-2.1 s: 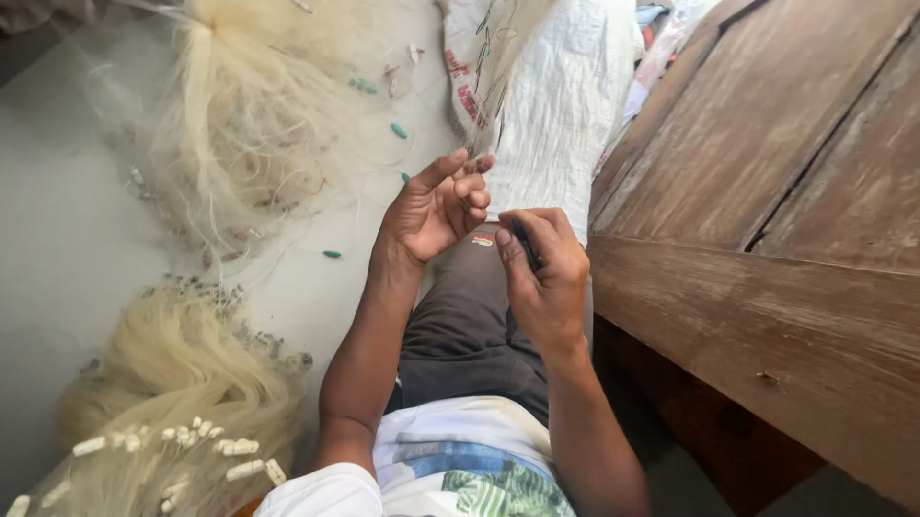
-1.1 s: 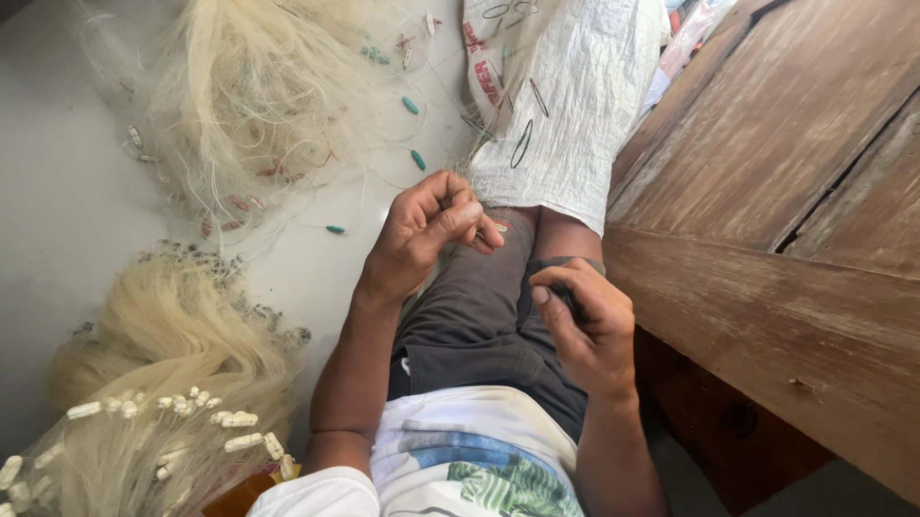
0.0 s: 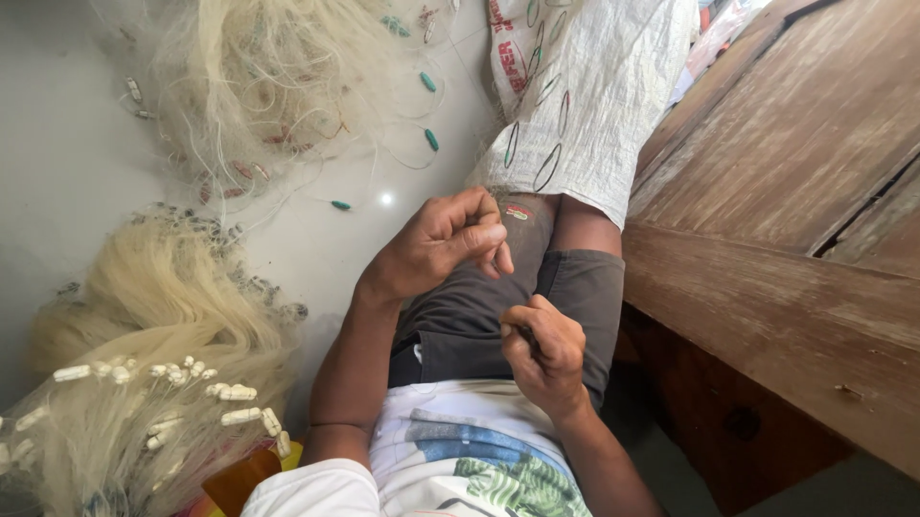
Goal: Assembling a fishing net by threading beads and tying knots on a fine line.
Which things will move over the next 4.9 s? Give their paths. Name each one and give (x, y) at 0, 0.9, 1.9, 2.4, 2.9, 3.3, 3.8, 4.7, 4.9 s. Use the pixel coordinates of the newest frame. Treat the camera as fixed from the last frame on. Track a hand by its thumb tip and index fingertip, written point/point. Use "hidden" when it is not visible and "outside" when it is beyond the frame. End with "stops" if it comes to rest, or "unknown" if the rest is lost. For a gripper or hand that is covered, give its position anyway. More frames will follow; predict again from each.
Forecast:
black netting needle: (526, 336) (555, 325) (566, 259) (572, 218) (570, 227) (566, 232) (562, 224) (556, 213) (576, 219)
fine fishing net with dark loops: (520, 115) (536, 119) (571, 112) (577, 102) (588, 114) (575, 115) (572, 108) (585, 103) (583, 105)
left hand: (504, 229)/(492, 247) (499, 222)/(510, 203) (526, 212)/(517, 216) (521, 198)/(526, 219) (525, 208)/(529, 225) (532, 214)/(540, 222) (520, 193)/(519, 206) (528, 191)/(529, 208) (531, 199)/(534, 209)
right hand: (508, 318)/(499, 325) (531, 316)/(524, 323) (477, 316)/(478, 275) (580, 221)/(572, 205) (570, 225)/(572, 214) (558, 236)/(572, 207) (636, 249)/(637, 237) (570, 216)/(579, 198) (558, 210)/(579, 174)

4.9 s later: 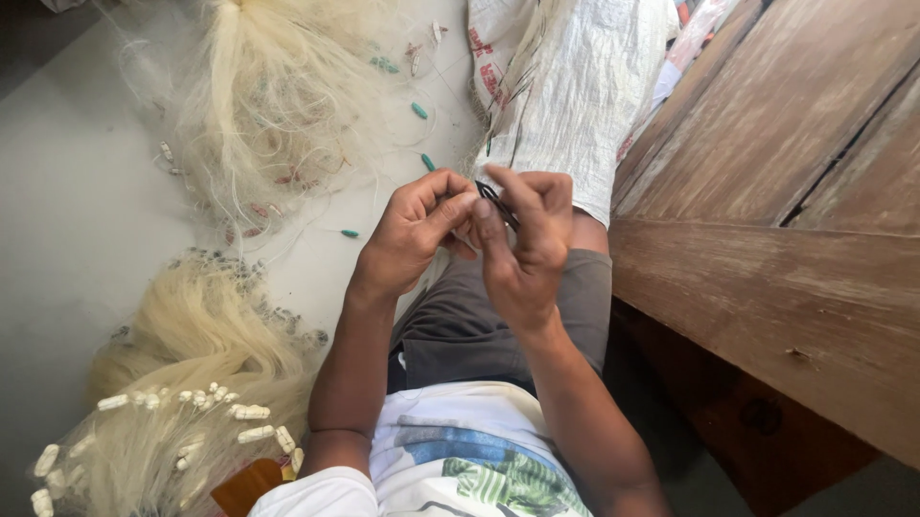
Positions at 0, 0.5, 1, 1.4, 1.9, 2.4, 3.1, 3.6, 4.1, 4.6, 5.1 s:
black netting needle: (497, 205) (611, 196) (528, 236) (535, 253) (523, 298) (521, 320) (514, 305) (481, 234) (452, 246) hidden hidden
fine fishing net with dark loops: (506, 103) (516, 96) (509, 98) (503, 103) (504, 107) (498, 116) (481, 129) (464, 126) (458, 122) (477, 104) (465, 104)
left hand: (472, 195)/(479, 205) (465, 201)/(465, 199) (449, 221)/(457, 215) (444, 224)/(452, 218) (445, 224)/(452, 218) (445, 234)/(449, 230) (433, 226)/(440, 226) (413, 233)/(422, 230) (413, 233)/(422, 230) (436, 239)/(433, 222) (422, 218)/(395, 219)
right hand: (481, 199)/(491, 163) (615, 203)/(610, 187) (512, 224)/(509, 220) (528, 240)/(522, 242) (506, 274)/(494, 278) (508, 301)/(495, 305) (500, 291)/(492, 288) (497, 228)/(468, 233) (461, 236)/(444, 235) (418, 248)/(410, 220) (486, 114)/(460, 112)

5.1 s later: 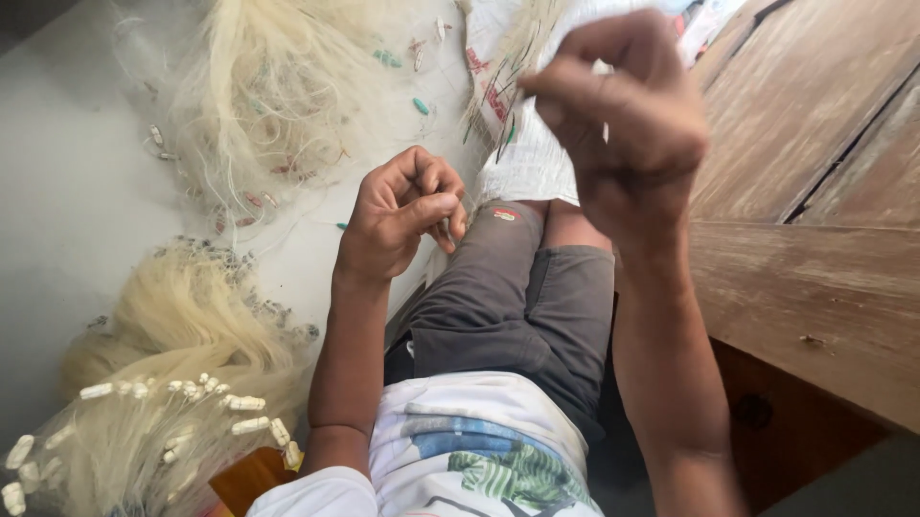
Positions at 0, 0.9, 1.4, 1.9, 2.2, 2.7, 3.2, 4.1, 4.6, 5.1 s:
black netting needle: hidden (549, 190) (542, 161) (536, 137) (540, 125) (551, 121) (563, 132) (547, 277) (580, 219) (465, 268)
fine fishing net with dark loops: (503, 86) (513, 93) (507, 84) (488, 80) (483, 80) (479, 81) (478, 86) (493, 109) (488, 104) (508, 102)
left hand: (452, 198)/(425, 199) (462, 195)/(445, 186) (464, 197)/(451, 185) (455, 186)/(445, 175) (451, 187)/(446, 176) (454, 193)/(450, 180) (453, 202)/(452, 188) (463, 226)/(470, 216) (460, 233)/(467, 222) (466, 209)/(469, 204)
right hand: (549, 86)/(524, 82) (562, 187)/(539, 174) (531, 168)/(532, 145) (508, 160)/(501, 160) (509, 144)/(505, 145) (524, 135)/(519, 137) (536, 151)/(531, 150) (521, 292)/(517, 291) (565, 237)/(558, 240) (452, 244)/(447, 235)

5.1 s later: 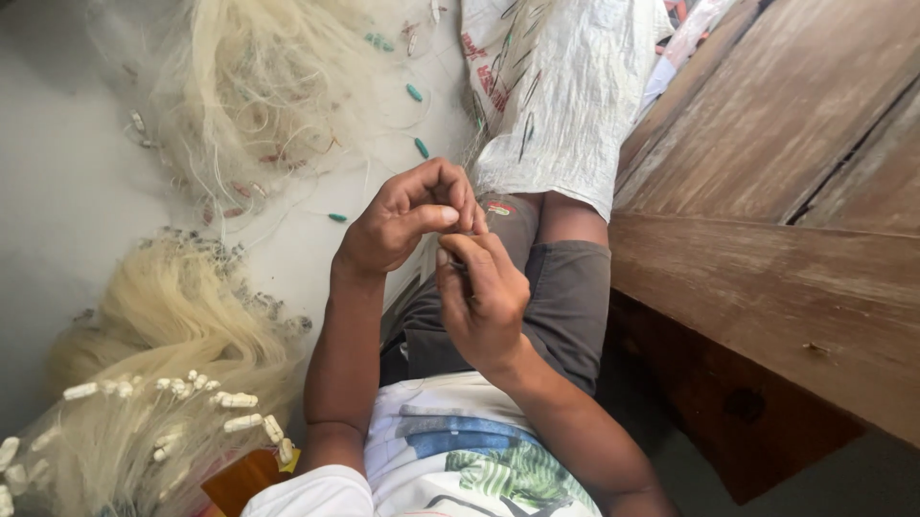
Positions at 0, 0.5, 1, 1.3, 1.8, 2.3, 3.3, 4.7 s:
black netting needle: (460, 273) (458, 286) (503, 204) (486, 202) (485, 204) (467, 214) (477, 199) (524, 234)
fine fishing net with dark loops: (506, 98) (522, 96) (504, 94) (504, 89) (501, 93) (494, 94) (484, 92) (490, 102)
left hand: (461, 211)/(464, 205) (473, 209)/(465, 203) (454, 202)/(446, 193) (451, 205)/(443, 195) (451, 205)/(443, 195) (457, 206)/(449, 193) (447, 196)/(439, 185) (467, 209)/(438, 194)
right hand: (447, 248)/(441, 239) (437, 263)/(447, 233) (518, 207)/(505, 195) (508, 201)/(488, 188) (506, 206)/(488, 200) (471, 224)/(471, 195) (503, 198)/(480, 195) (488, 228)/(488, 231)

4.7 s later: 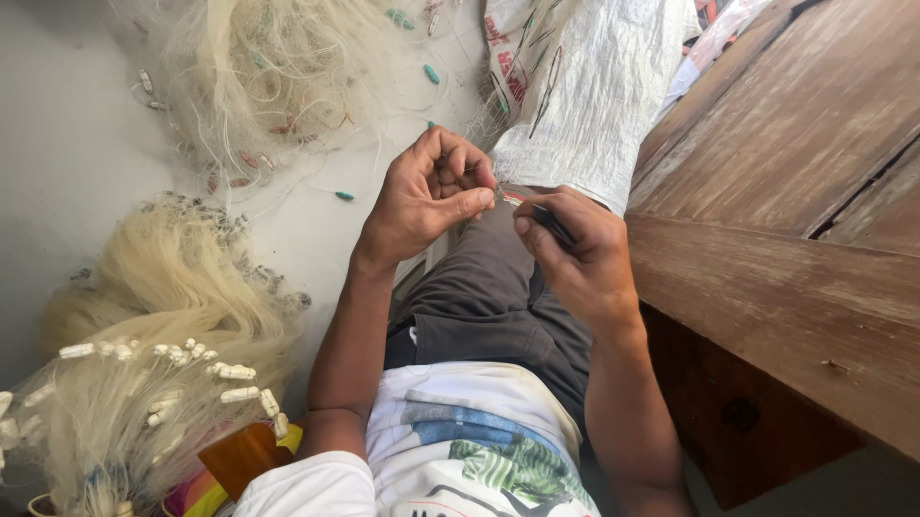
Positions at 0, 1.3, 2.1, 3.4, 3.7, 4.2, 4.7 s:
black netting needle: (551, 224) (539, 227) (607, 207) (511, 157) (514, 170) (468, 169) (503, 187)
fine fishing net with dark loops: (528, 83) (507, 86) (513, 87) (520, 68) (524, 66) (543, 78) (528, 85)
left hand: (491, 194)/(462, 177) (495, 190)/(461, 174) (495, 198)/(459, 184) (451, 184)/(427, 188) (457, 191)/(431, 190) (472, 181)/(442, 180) (485, 185)/(438, 186)
right hand: (513, 215)/(513, 218) (507, 231)/(503, 237) (573, 227)/(568, 226) (535, 143)/(515, 149) (541, 157)/(478, 177) (384, 393)/(378, 386) (547, 239)/(530, 221)

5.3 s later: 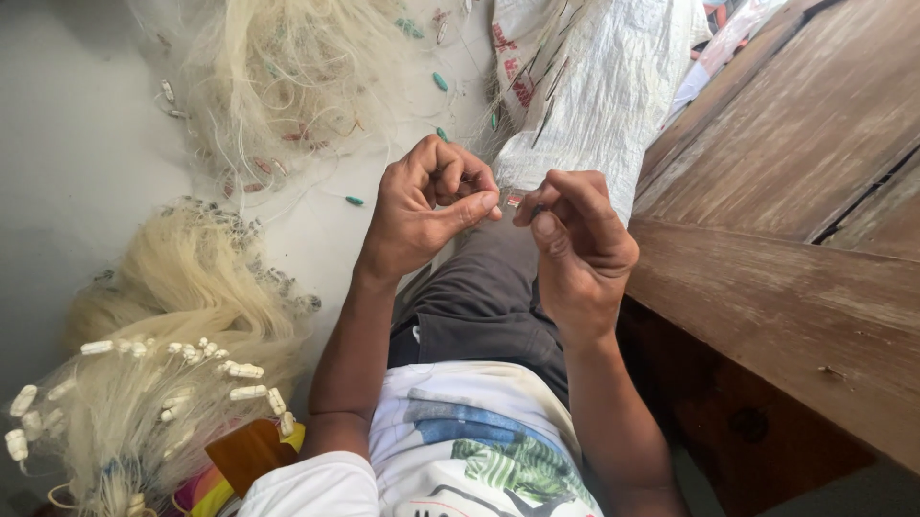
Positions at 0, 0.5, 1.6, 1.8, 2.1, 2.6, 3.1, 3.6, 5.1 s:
black netting needle: (538, 213) (520, 206) (531, 223) (527, 229) (513, 239) (493, 268) (493, 291) (518, 266) (495, 184)
fine fishing net with dark loops: (529, 89) (522, 88) (504, 88) (497, 93) (489, 89) (482, 111) (489, 125) (485, 101) (509, 76)
left hand: (498, 195)/(451, 193) (489, 199)/(446, 197) (462, 175)/(439, 181) (460, 175)/(435, 180) (455, 177)/(433, 182) (453, 207)/(432, 211) (461, 225)/(430, 227) (452, 196)/(405, 202) (455, 173)/(405, 191)
right hand: (534, 212)/(550, 173) (520, 210)/(551, 161) (502, 201)/(499, 200) (499, 205)/(495, 207) (487, 216)/(483, 218) (473, 249)/(466, 253) (479, 271)/(470, 277) (494, 259)/(489, 266) (497, 188)/(494, 171)

